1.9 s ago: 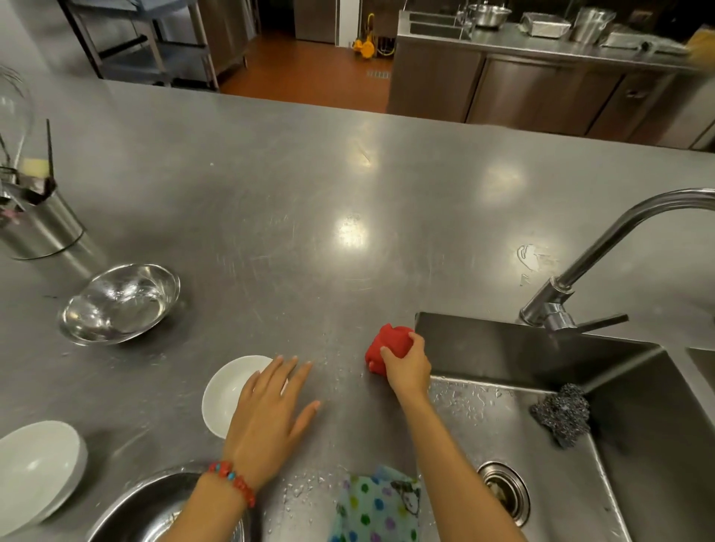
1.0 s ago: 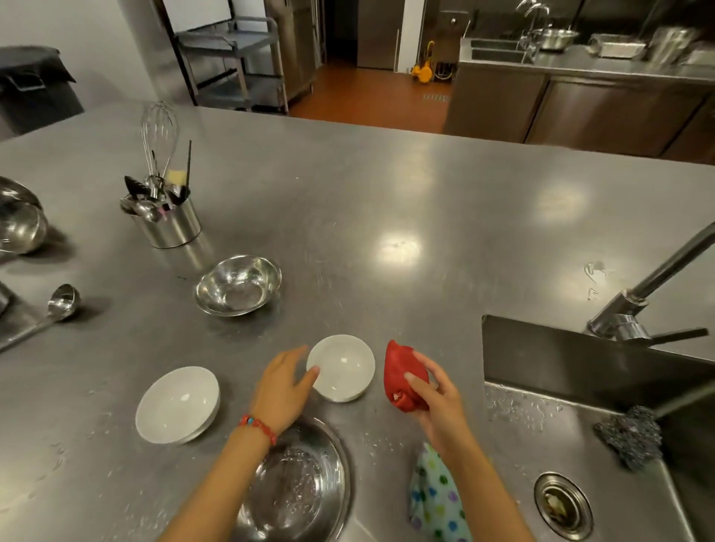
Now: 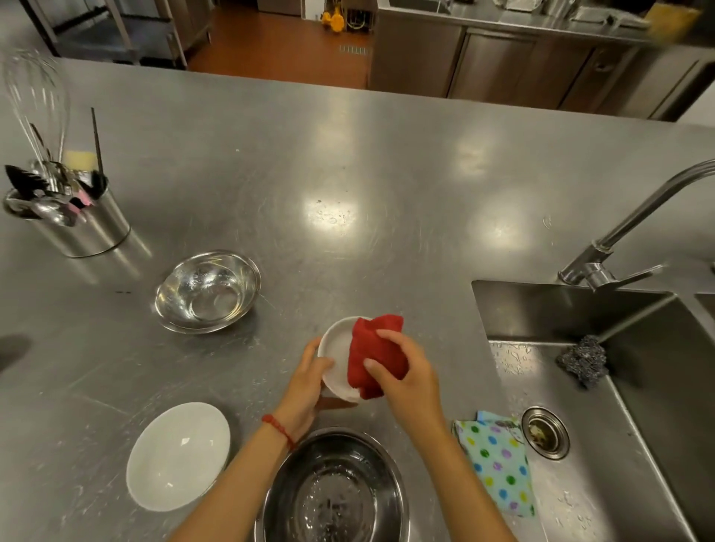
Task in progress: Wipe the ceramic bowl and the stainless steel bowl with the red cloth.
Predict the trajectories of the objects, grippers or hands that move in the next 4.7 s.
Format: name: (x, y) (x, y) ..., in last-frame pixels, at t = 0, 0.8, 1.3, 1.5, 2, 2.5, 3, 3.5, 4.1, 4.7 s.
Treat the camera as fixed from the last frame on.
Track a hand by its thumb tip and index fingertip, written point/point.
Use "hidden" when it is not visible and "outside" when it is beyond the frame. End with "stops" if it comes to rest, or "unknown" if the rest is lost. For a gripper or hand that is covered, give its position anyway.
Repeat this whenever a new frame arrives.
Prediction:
red cloth: (375, 354) (366, 355) (379, 370) (407, 371) (392, 378) (260, 406) (210, 438) (174, 442) (175, 473) (168, 490)
white ceramic bowl: (347, 358) (360, 370) (351, 379) (351, 370) stops
white ceramic bowl: (179, 456) (179, 456) (179, 456) (179, 456) (179, 456) (179, 456) (186, 451) (184, 445) (192, 460) (174, 475)
left hand: (336, 353)/(338, 334) (341, 351)/(350, 336) (343, 359)/(349, 351) (326, 348)/(337, 344) (318, 358)/(313, 356) (153, 412)/(156, 397) (154, 449)/(166, 430) (160, 469)/(158, 432) (152, 444)/(174, 427) (124, 470)/(154, 432)
right hand: (364, 359)/(375, 332) (359, 366)/(367, 330) (374, 366)/(381, 343) (403, 366)/(413, 344) (388, 377)/(393, 353) (252, 403)/(257, 379) (206, 435)/(209, 411) (174, 440)/(172, 413) (166, 477)/(156, 450) (158, 484)/(147, 468)

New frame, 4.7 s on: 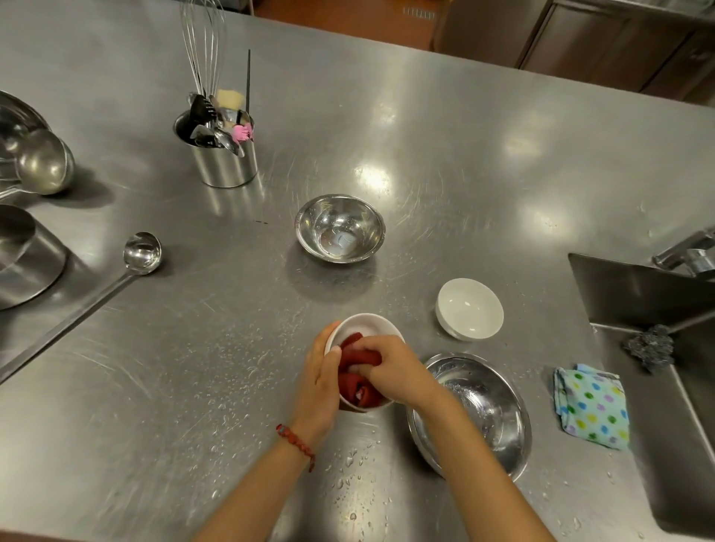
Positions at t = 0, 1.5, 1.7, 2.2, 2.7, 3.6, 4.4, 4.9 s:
red cloth: (357, 370) (509, 418) (489, 412) (442, 413) (459, 426) (451, 395) (452, 456) (444, 454)
white ceramic bowl: (364, 359) (345, 349) stops
large stainless steel bowl: (471, 418) (471, 418) (471, 418) (469, 435) (468, 418) (473, 425) (467, 425) (469, 433)
left hand: (338, 345)/(350, 324) (366, 359)/(368, 354) (412, 396)/(406, 387) (410, 395)/(412, 417) (410, 389)/(419, 412) (411, 393)/(419, 419) (407, 398)/(416, 423) (408, 401)/(418, 426)
right hand: (352, 364)/(338, 352) (503, 413)/(513, 395) (484, 410)/(488, 389) (437, 419)/(435, 398) (457, 429)/(451, 410) (450, 395)/(448, 377) (446, 446)/(439, 432) (439, 445)/(431, 429)

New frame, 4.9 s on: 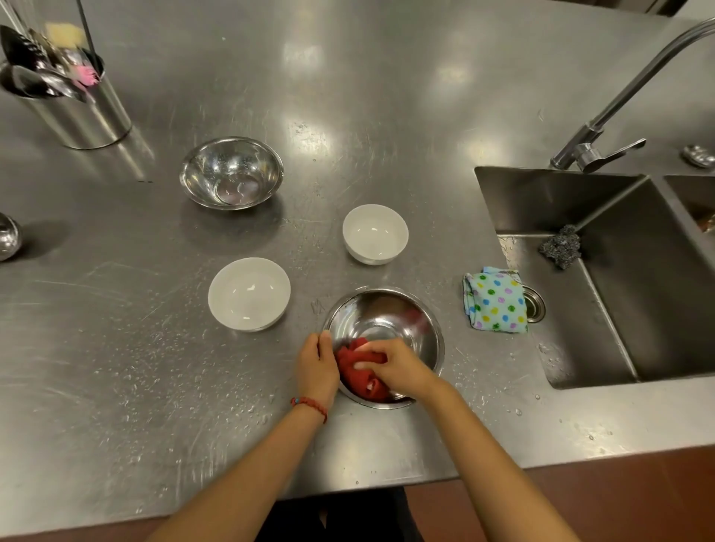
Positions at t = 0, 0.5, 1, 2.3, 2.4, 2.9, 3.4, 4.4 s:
red cloth: (361, 370) (364, 363) (370, 373) (399, 298) (397, 295) (400, 295) (441, 370) (329, 341)
large stainless steel bowl: (383, 346) (378, 339) (364, 351) (375, 350) (376, 348) (380, 351) (385, 353) (395, 357)
left hand: (324, 331)/(333, 351) (322, 337)/(336, 360) (308, 332)/(312, 357) (324, 339)/(332, 364) (325, 336)/(332, 362) (327, 337)/(331, 362) (333, 343)/(340, 367) (269, 335)/(273, 332)
right hand: (354, 363)/(348, 352) (361, 354)/(359, 352) (362, 373)/(356, 361) (393, 298)/(397, 279) (392, 294)/(395, 275) (399, 293)/(401, 280) (438, 365)/(445, 348) (326, 333)/(330, 314)

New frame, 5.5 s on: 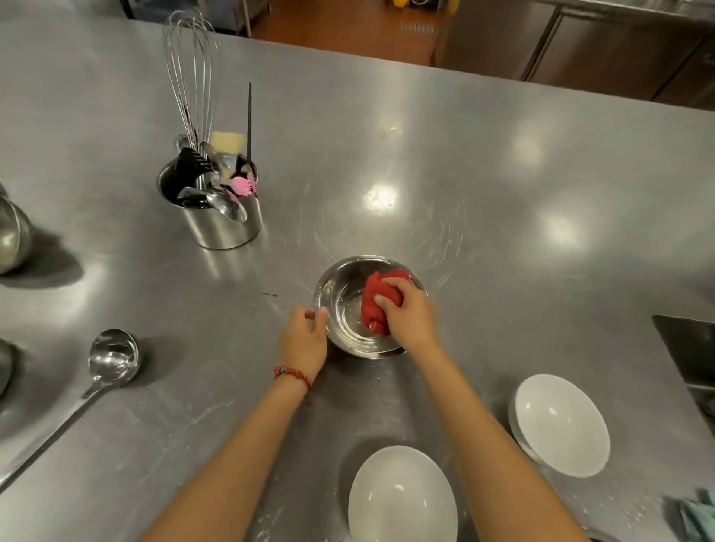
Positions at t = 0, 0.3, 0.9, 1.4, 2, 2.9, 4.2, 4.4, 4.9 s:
red cloth: (381, 300) (367, 314) (387, 320) (374, 289) (374, 339) (341, 315) (357, 304) stops
small stainless steel bowl: (368, 306) (372, 308) (374, 311) (372, 310) (374, 315) (376, 319) (388, 331) (386, 330) (384, 325)
left hand: (323, 305)/(321, 321) (318, 300)/(326, 320) (323, 309)/(328, 327) (319, 307)/(324, 327) (320, 306)/(325, 325) (315, 309)/(328, 324) (331, 301)/(341, 319) (331, 303)/(339, 322) (328, 300)/(333, 320)
right hand: (378, 294)/(380, 280) (363, 312)/(360, 302) (390, 316)/(383, 309) (374, 289)/(373, 283) (371, 336)/(361, 329) (334, 306)/(338, 296) (363, 296)/(371, 296) (364, 295)/(366, 294) (359, 293)/(368, 290)

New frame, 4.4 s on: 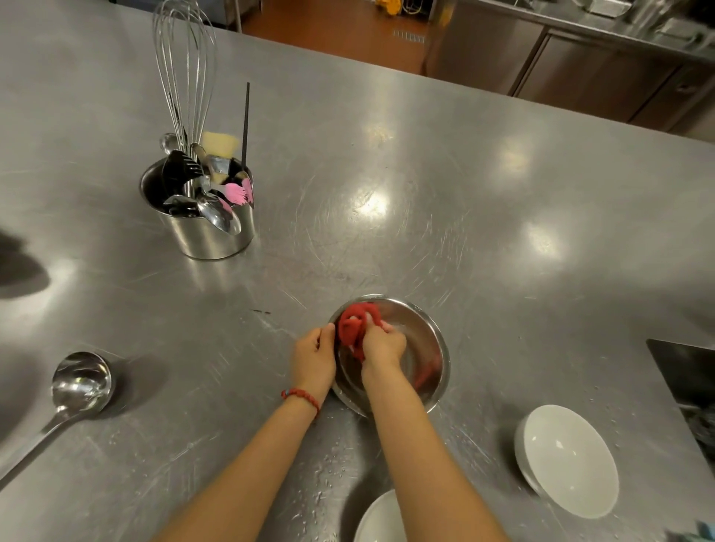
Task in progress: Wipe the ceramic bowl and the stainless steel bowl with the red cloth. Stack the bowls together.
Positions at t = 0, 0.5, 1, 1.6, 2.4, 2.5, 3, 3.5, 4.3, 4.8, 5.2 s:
red cloth: (356, 326) (353, 322) (401, 321) (354, 299) (431, 355) (413, 367) (380, 376) (467, 401) (629, 474) (700, 437) (644, 391)
left hand: (329, 324)/(338, 346) (326, 320)/(332, 343) (327, 324)/(329, 352) (326, 322)/(330, 347) (322, 324)/(328, 353) (323, 326)/(328, 355) (323, 331)/(331, 358) (330, 329)/(331, 357) (529, 455)/(507, 415) (679, 453)/(641, 416) (643, 423)/(625, 393)
right hand: (364, 315)/(365, 314) (359, 313)/(367, 309) (408, 314)/(422, 308) (351, 297)/(345, 283) (430, 350)/(426, 337) (412, 362)/(409, 348) (375, 374)/(379, 353) (465, 399)/(472, 377) (643, 483)/(657, 456) outside (661, 391)/(658, 370)

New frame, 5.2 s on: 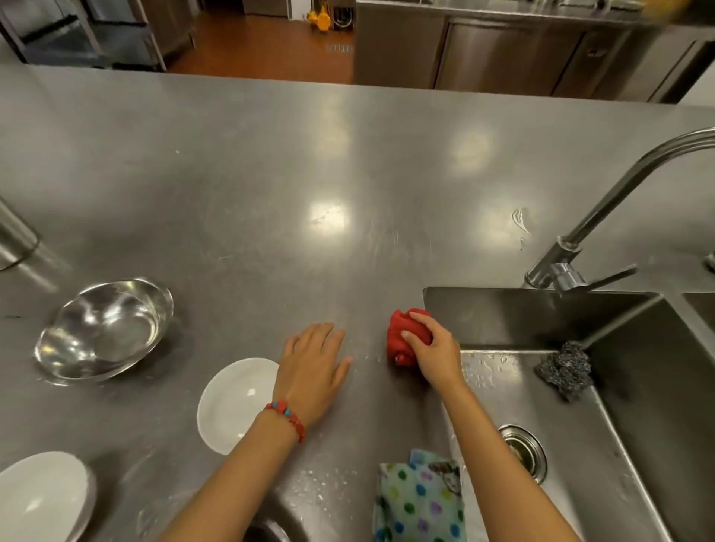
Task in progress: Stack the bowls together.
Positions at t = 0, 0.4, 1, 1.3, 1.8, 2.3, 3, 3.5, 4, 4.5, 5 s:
white ceramic bowl: (238, 405) (238, 405) (239, 410) (226, 416) (131, 441) (80, 461) outside outside outside stops
white ceramic bowl: (42, 501) (42, 501) (42, 501) (42, 501) (48, 510) (59, 504) (68, 528) outside outside outside outside
left hand: (345, 362)/(338, 337) (311, 367)/(302, 341) (137, 439)/(131, 411) (64, 469)/(64, 440) outside outside/(3, 503) outside/(11, 521) outside outside outside outside
right hand: (403, 332)/(408, 313) (388, 332)/(395, 313) (283, 402)/(282, 393) (276, 412)/(280, 392) (208, 423)/(217, 403) (182, 433)/(193, 413) outside outside outside outside outside

